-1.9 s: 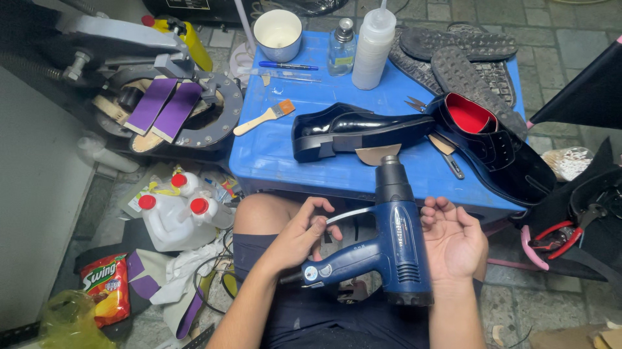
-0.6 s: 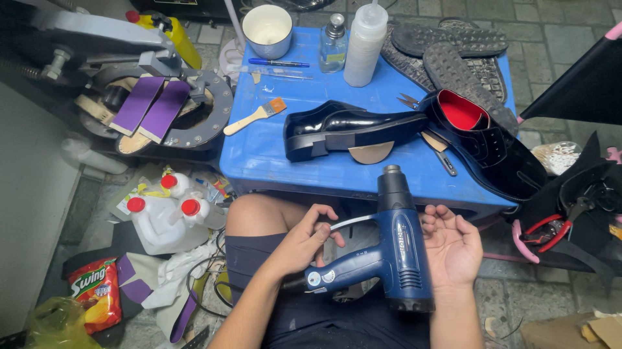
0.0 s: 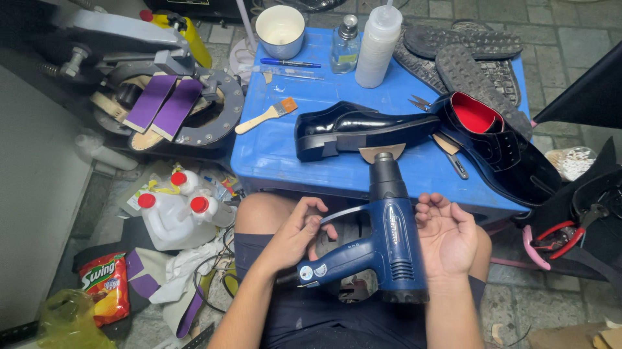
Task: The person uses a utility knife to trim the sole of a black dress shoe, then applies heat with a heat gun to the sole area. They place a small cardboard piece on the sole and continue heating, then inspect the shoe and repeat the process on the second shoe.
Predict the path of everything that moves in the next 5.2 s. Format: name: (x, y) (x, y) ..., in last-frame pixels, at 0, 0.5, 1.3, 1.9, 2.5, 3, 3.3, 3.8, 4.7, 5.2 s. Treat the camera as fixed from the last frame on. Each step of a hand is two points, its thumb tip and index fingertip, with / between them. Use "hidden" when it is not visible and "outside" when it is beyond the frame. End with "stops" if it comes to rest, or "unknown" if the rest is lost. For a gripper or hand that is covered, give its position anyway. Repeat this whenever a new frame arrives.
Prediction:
blue heat gun: (389, 239) (377, 245) (410, 249) (390, 242) (386, 248) (409, 247) (399, 243) (348, 244) (334, 241) (290, 231)
left hand: (319, 216)/(324, 211) (309, 223)/(316, 218) (341, 221)/(343, 221) (315, 218)/(321, 217) (316, 223)/(322, 223) (337, 217)/(342, 216) (324, 214)/(331, 215) (277, 228)/(287, 226) (300, 295)/(291, 250) (272, 279)/(261, 246)
right hand: (455, 205)/(436, 198) (438, 211)/(421, 205) (475, 218)/(456, 211) (452, 205)/(434, 200) (447, 214)/(430, 207) (476, 217)/(459, 210) (466, 210)/(448, 203) (405, 202)/(387, 198) (342, 245)/(340, 215) (296, 235)/(297, 206)

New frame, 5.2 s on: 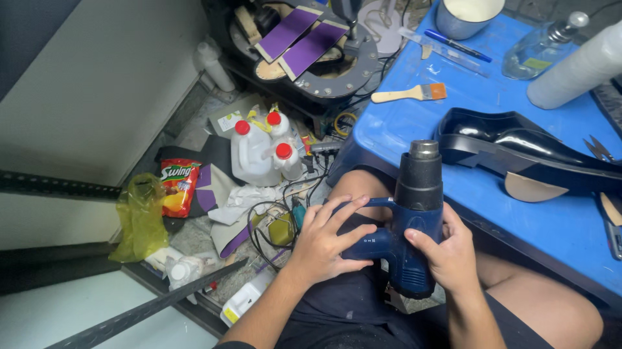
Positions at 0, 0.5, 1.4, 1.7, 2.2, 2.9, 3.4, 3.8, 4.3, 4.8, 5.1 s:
blue heat gun: (408, 228) (310, 199) (259, 232) (270, 221) (263, 222) stops
black dress shoe: (530, 153) (530, 153) (530, 153) (530, 153) (510, 151) (518, 141) (517, 152) stops
tan half-round cardboard piece: (534, 188) (534, 188) (534, 188) (530, 189) (553, 218) (541, 163) (499, 157) (497, 157) stops
left hand: (367, 265)/(372, 230) (308, 237)/(281, 216) (279, 244)/(251, 250) (297, 234)/(271, 231) (454, 179)/(491, 118) (485, 125)/(487, 115) (482, 136)/(486, 117) stops
right hand: (409, 233)/(415, 202) (349, 203)/(347, 177) (539, 209)/(563, 201) (535, 205)/(548, 202) (564, 239)/(579, 234) (554, 176)/(564, 157) (505, 171)/(522, 149) (499, 174)/(515, 153) (494, 174)/(512, 153) (493, 174)/(509, 157) (491, 174)/(507, 158)

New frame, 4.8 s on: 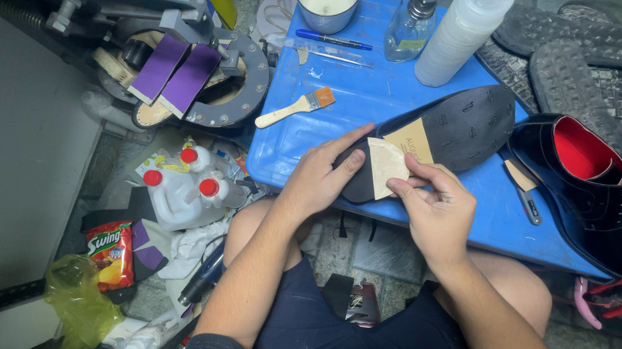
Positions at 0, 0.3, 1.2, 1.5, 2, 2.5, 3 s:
black dress shoe: (428, 140) (427, 140) (426, 148) (427, 150) (429, 154) stops
tan half-round cardboard piece: (387, 166) (387, 166) (387, 176) (388, 179) (388, 186) (390, 191) (390, 192)
left hand: (365, 153)/(371, 124) (366, 154)/(370, 124) (373, 171)/(375, 130) (373, 179)/(377, 133) (373, 189)/(377, 136) (376, 198)/(387, 155) (376, 199)/(392, 157)
right hand: (396, 182)/(407, 158) (393, 182)/(405, 160) (385, 189)/(404, 173) (386, 191)/(397, 180) (384, 192)/(400, 169) (388, 184)/(401, 178) (389, 184)/(400, 180)

